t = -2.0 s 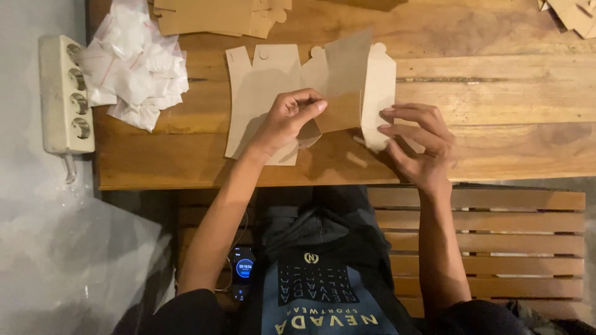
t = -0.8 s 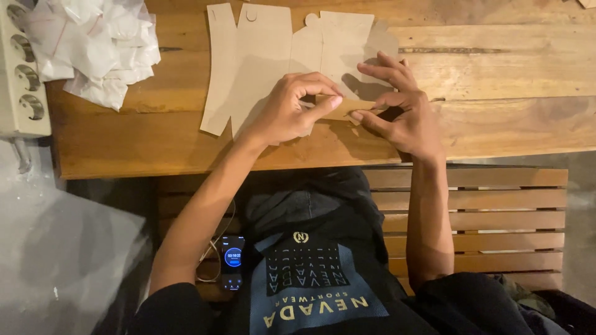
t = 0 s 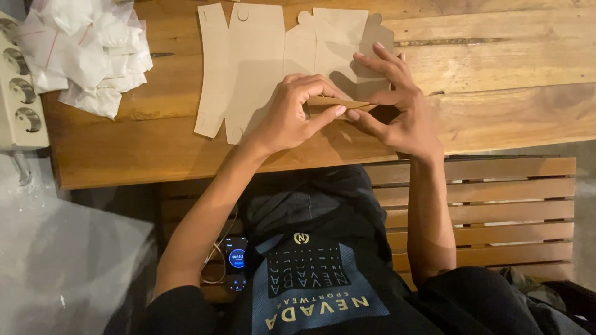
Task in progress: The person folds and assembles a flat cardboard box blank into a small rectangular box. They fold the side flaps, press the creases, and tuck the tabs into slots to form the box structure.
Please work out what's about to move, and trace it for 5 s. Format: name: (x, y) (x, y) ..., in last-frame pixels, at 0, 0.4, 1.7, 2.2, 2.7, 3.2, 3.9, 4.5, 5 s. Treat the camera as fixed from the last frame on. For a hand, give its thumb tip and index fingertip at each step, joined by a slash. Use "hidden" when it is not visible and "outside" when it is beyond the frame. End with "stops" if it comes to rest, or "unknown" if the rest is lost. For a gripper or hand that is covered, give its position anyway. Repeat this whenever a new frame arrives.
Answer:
brown cardboard box blank: (300, 69) (305, 69) (319, 67) (322, 67) (319, 65) (318, 64) (329, 64) (400, 28) (366, 31)
left hand: (344, 111)/(345, 106) (310, 122)/(307, 118) (339, 113)/(337, 113) (342, 114)/(338, 109) (340, 124)/(337, 112) (345, 116)/(343, 117) (308, 129)/(313, 129) (327, 20)/(342, 14) (304, 60)/(323, 41)
right hand: (347, 112)/(354, 116) (363, 102)/(368, 101) (359, 106)/(358, 112) (361, 107)/(358, 113) (353, 110)/(355, 108) (353, 113)/(358, 110) (405, 106)/(409, 75) (401, 117)/(410, 103) (315, 80)/(310, 84)

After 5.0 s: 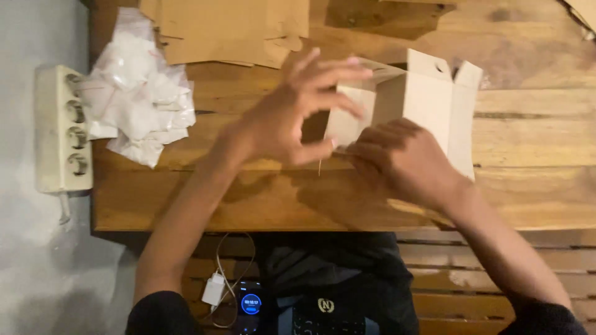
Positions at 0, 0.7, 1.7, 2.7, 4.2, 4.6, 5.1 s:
brown cardboard box blank: (402, 112) (390, 106) (402, 102) (396, 89) (371, 65) (363, 65) (361, 72)
left hand: (340, 139)/(360, 122) (328, 121)/(314, 120) (335, 116)/(322, 125) (334, 128)/(313, 128) (333, 112)/(308, 121) (328, 103)/(325, 105) (335, 109)/(330, 115)
right hand: (348, 152)/(342, 154) (346, 116)/(344, 125) (348, 108)/(342, 111) (345, 128)/(339, 118) (364, 108)/(370, 104) (370, 92)/(368, 93) (353, 110)/(363, 89)

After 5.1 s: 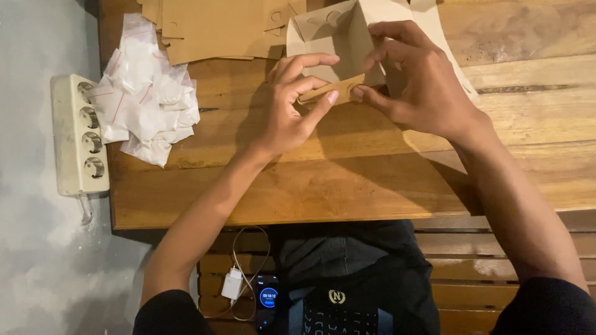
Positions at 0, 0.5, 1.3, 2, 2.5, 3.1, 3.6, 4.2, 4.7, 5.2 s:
brown cardboard box blank: (361, 51) (364, 55) (368, 60) (373, 64) (377, 66) (372, 66) (373, 65) (365, 73) (339, 93) (339, 93)
left hand: (336, 94)/(332, 101) (343, 99)/(340, 104) (346, 105)/(344, 103) (346, 110)/(341, 107) (349, 112)/(342, 111) (326, 116)/(313, 117) (327, 114)/(313, 118) (325, 99)/(318, 88) (288, 79)/(282, 61) (282, 74)/(273, 58)
right hand: (356, 93)/(365, 70) (357, 104)/(362, 91) (352, 111)/(350, 103) (347, 116)/(349, 106) (356, 121)/(354, 109) (361, 120)/(360, 106) (362, 119)/(360, 113) (357, 136)/(365, 134) (338, 156)/(368, 147) (332, 151)/(328, 143)

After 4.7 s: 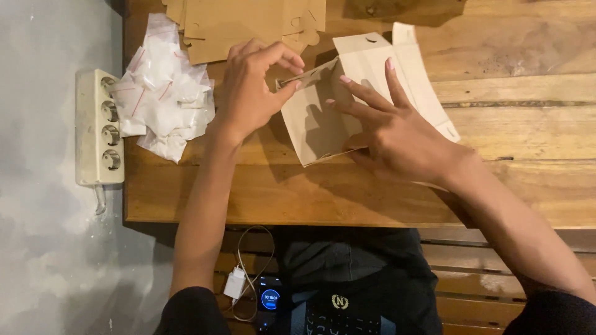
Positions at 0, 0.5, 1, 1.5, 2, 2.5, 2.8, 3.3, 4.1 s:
brown cardboard box blank: (354, 100) (354, 101) (339, 66) (370, 24) (335, 68) (327, 61) (329, 50) (312, 72) (313, 69)
left hand: (304, 84)/(300, 67) (299, 79)/(291, 64) (277, 43)/(267, 27) (282, 50)/(274, 39) (364, 135)/(364, 109) (356, 101)/(352, 87) (341, 87)/(338, 71) (360, 103)/(357, 100) (355, 102)/(356, 98)
right hand: (349, 162)/(380, 155) (344, 157)/(341, 149) (401, 72)/(403, 61) (442, 25)/(424, 30) (406, 76)/(387, 48) (388, 70)/(368, 50) (383, 83)/(392, 62) (374, 93)/(377, 85) (371, 96)/(370, 84)

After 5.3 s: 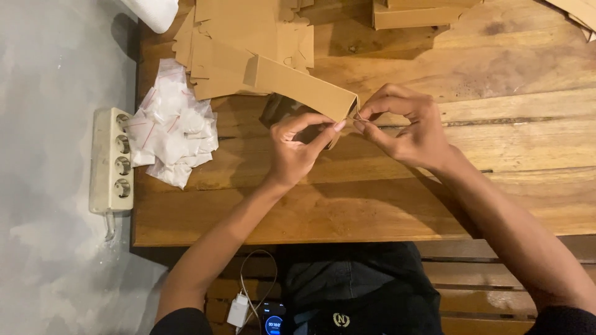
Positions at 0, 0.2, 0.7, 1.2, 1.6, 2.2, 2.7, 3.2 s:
brown cardboard box blank: (305, 100) (304, 106) (302, 104) (320, 99) (320, 93) (341, 88) (365, 80) (388, 85)
left hand: (345, 128)/(341, 124) (345, 131)/(342, 127) (346, 133)/(343, 128) (346, 134)/(341, 128) (344, 130)/(342, 130) (294, 100)/(275, 96) (303, 98)/(292, 98) (332, 127)/(328, 122)
right hand: (359, 121)/(359, 120) (358, 122)/(360, 119) (353, 121)/(357, 115) (348, 126)/(379, 93) (340, 133)/(358, 99) (391, 88)/(390, 58) (415, 75)/(429, 74) (359, 118)/(362, 117)

